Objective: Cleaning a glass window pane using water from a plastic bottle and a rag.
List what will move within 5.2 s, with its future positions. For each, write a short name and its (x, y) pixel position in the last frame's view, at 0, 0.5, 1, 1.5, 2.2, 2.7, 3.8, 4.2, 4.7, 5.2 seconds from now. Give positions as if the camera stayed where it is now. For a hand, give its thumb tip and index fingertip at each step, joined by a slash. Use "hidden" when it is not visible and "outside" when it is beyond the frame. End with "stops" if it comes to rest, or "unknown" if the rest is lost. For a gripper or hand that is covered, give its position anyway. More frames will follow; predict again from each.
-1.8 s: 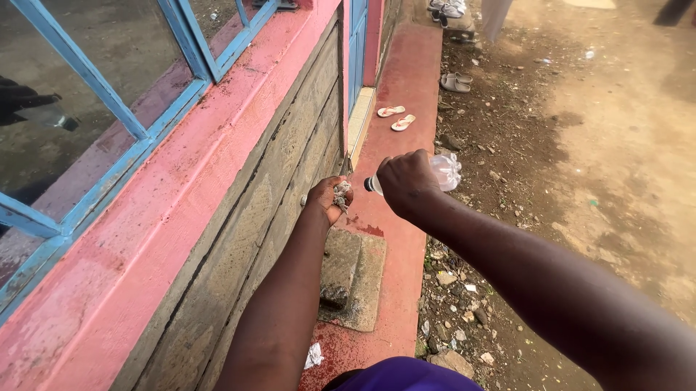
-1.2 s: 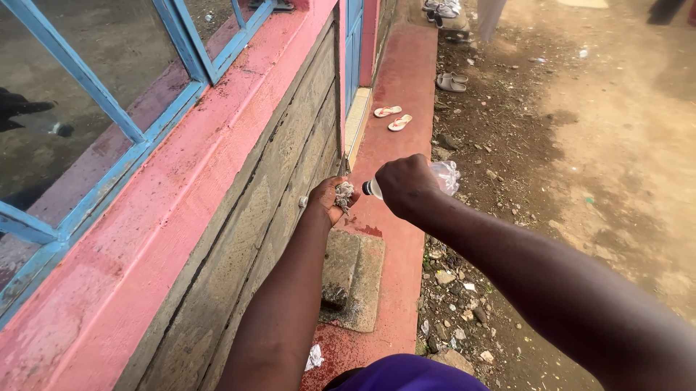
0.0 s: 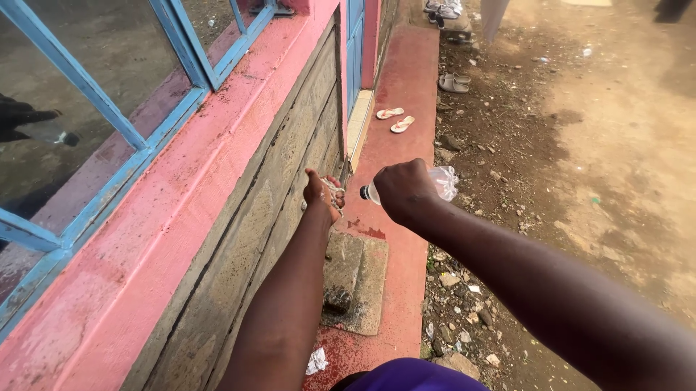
clear plastic bottle with black cap: (414, 186) (417, 179) (416, 179) (416, 182) (401, 186) (399, 186) (305, 108) (254, 82) (191, 64) (175, 63)
frayed off-white rag: (332, 193) (338, 195) (339, 195) (342, 197) hidden hidden (256, 113) (149, 107) (105, 165) (102, 168)
left hand: (307, 167)/(331, 181) (325, 176)/(339, 179) (328, 175)/(339, 180) (335, 177)/(342, 183) (314, 167)/(324, 181) (321, 167)/(324, 183) (267, 121)/(244, 101) (173, 109)/(140, 95) (110, 164)/(85, 150) (108, 166)/(83, 150)
right hand: (398, 197)/(399, 192) (401, 189)/(402, 186) (401, 191)/(404, 190) (399, 193)/(400, 190) (394, 198)/(398, 185) (391, 201)/(396, 185) (286, 129)/(296, 99) (235, 98)/(247, 79) (176, 85)/(184, 64) (172, 103)/(184, 75)

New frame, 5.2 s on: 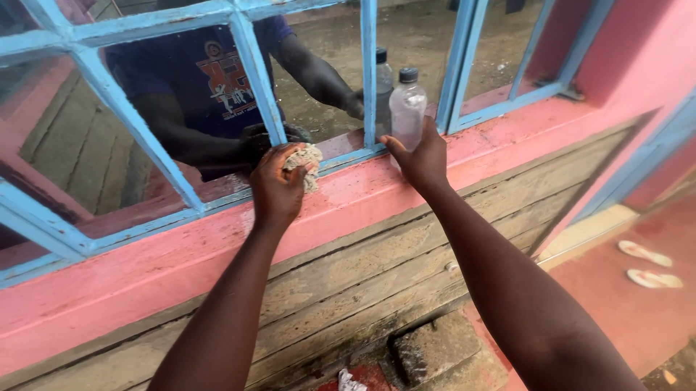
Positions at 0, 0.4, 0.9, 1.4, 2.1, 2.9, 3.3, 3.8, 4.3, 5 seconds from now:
frayed off-white rag: (302, 163) (301, 161) (303, 157) (304, 158) (309, 154) (244, 153) (240, 161) (221, 159) (241, 155) (178, 111)
left hand: (306, 164)/(301, 145) (307, 162)/(301, 144) (304, 159)/(301, 142) (307, 160)/(302, 143) (309, 159)/(305, 141) (230, 152)/(234, 149) (224, 165)/(228, 180) (216, 163)/(223, 165) (243, 172)/(225, 154) (165, 124)/(155, 102)
right hand: (382, 141)/(409, 123) (380, 142)/(412, 118) (387, 147)/(417, 118) (393, 153)/(417, 122) (333, 163)/(345, 145) (255, 162)/(250, 153) (241, 164)/(245, 150) (232, 186)/(236, 167) (259, 196)/(247, 168) (308, 142)/(303, 142)

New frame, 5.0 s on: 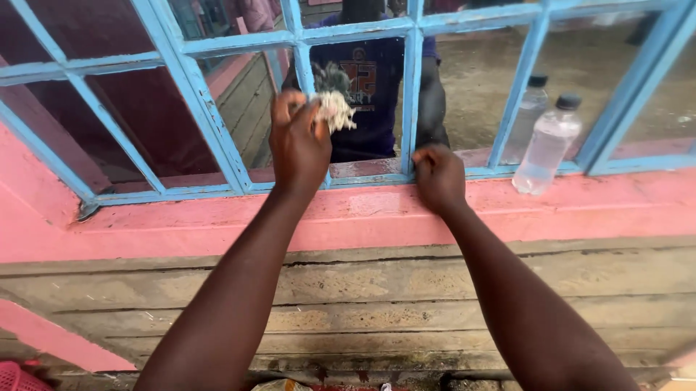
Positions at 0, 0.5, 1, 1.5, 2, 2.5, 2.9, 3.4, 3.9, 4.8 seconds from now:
frayed off-white rag: (332, 111) (352, 161) (344, 116) (356, 144) (349, 88) (359, 74) (374, 142) (360, 65) (363, 112) (372, 72)
left hand: (320, 120)/(318, 101) (343, 167)/(355, 151) (327, 128)/(341, 112) (337, 170)/(349, 149) (341, 120)/(347, 100) (346, 101)/(356, 85) (364, 158)/(371, 148) (349, 93)/(357, 73) (353, 135)/(362, 123) (363, 96)/(369, 82)
right hand: (424, 157)/(419, 156) (428, 169)/(424, 167) (429, 172)/(424, 171) (430, 173)/(425, 172) (429, 173)/(425, 172) (432, 172)/(427, 171) (432, 172)/(428, 171) (435, 172)/(429, 170) (439, 157)/(437, 169) (441, 160)/(440, 170)

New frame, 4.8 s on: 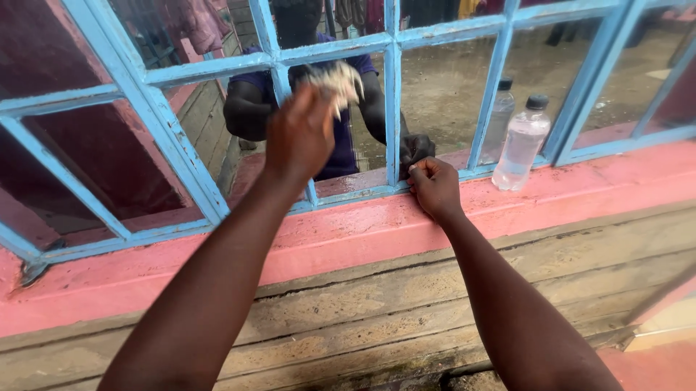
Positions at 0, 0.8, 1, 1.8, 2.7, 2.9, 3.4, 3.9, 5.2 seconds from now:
frayed off-white rag: (335, 86) (368, 89) (374, 78) (372, 89) (325, 107) (323, 136) (329, 141) (359, 176) (369, 76)
left hand: (328, 110)/(332, 96) (360, 114)/(368, 97) (365, 100)/(372, 78) (361, 109)/(366, 94) (312, 125)/(320, 110) (314, 154)/(319, 138) (320, 159)/(322, 144) (350, 186)/(355, 176) (353, 92)/(360, 77)

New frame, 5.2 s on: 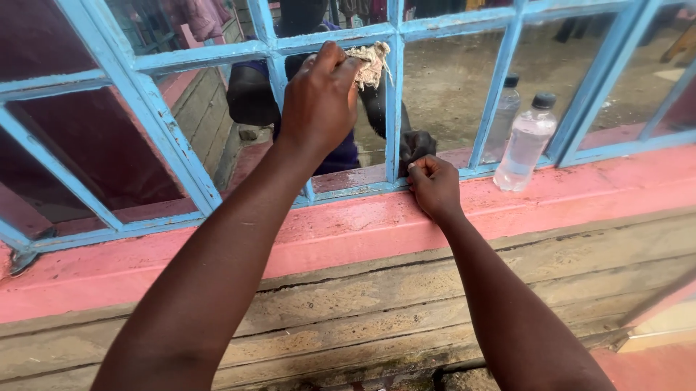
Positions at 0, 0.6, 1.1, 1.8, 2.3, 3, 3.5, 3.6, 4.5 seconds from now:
frayed off-white rag: (367, 65) (349, 181) (312, 77) (317, 107) (348, 175) (357, 104) (349, 109) (353, 68) (381, 178)
left hand: (350, 82)/(358, 66) (336, 188)/(338, 186) (298, 94)/(299, 77) (307, 127)/(308, 109) (335, 181)/(339, 174) (341, 123)/(348, 108) (336, 131)/(342, 114) (340, 91)/(343, 70) (372, 188)/(374, 181)

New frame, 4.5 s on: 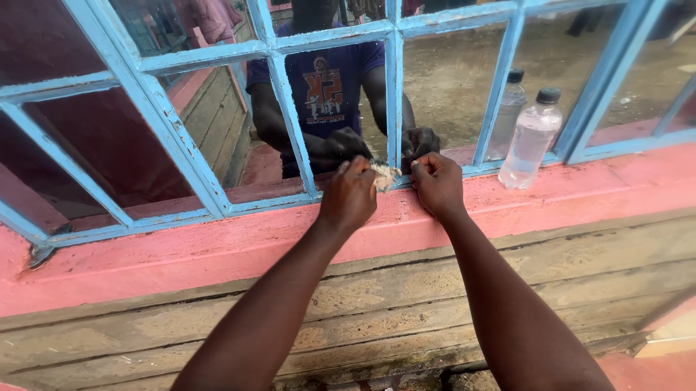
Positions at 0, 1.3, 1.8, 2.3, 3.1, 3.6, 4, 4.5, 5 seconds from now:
frayed off-white rag: (381, 175) (320, 117) (345, 183) (344, 94) (345, 61) (382, 125) (382, 176) (348, 185) (282, 197)
left hand: (371, 186)/(374, 179) (307, 137)/(310, 118) (334, 195)/(337, 185) (331, 116)/(331, 94) (333, 81)/(330, 54) (368, 140)/(376, 126) (371, 186)/(375, 176) (336, 196)/(339, 187) (269, 206)/(274, 194)

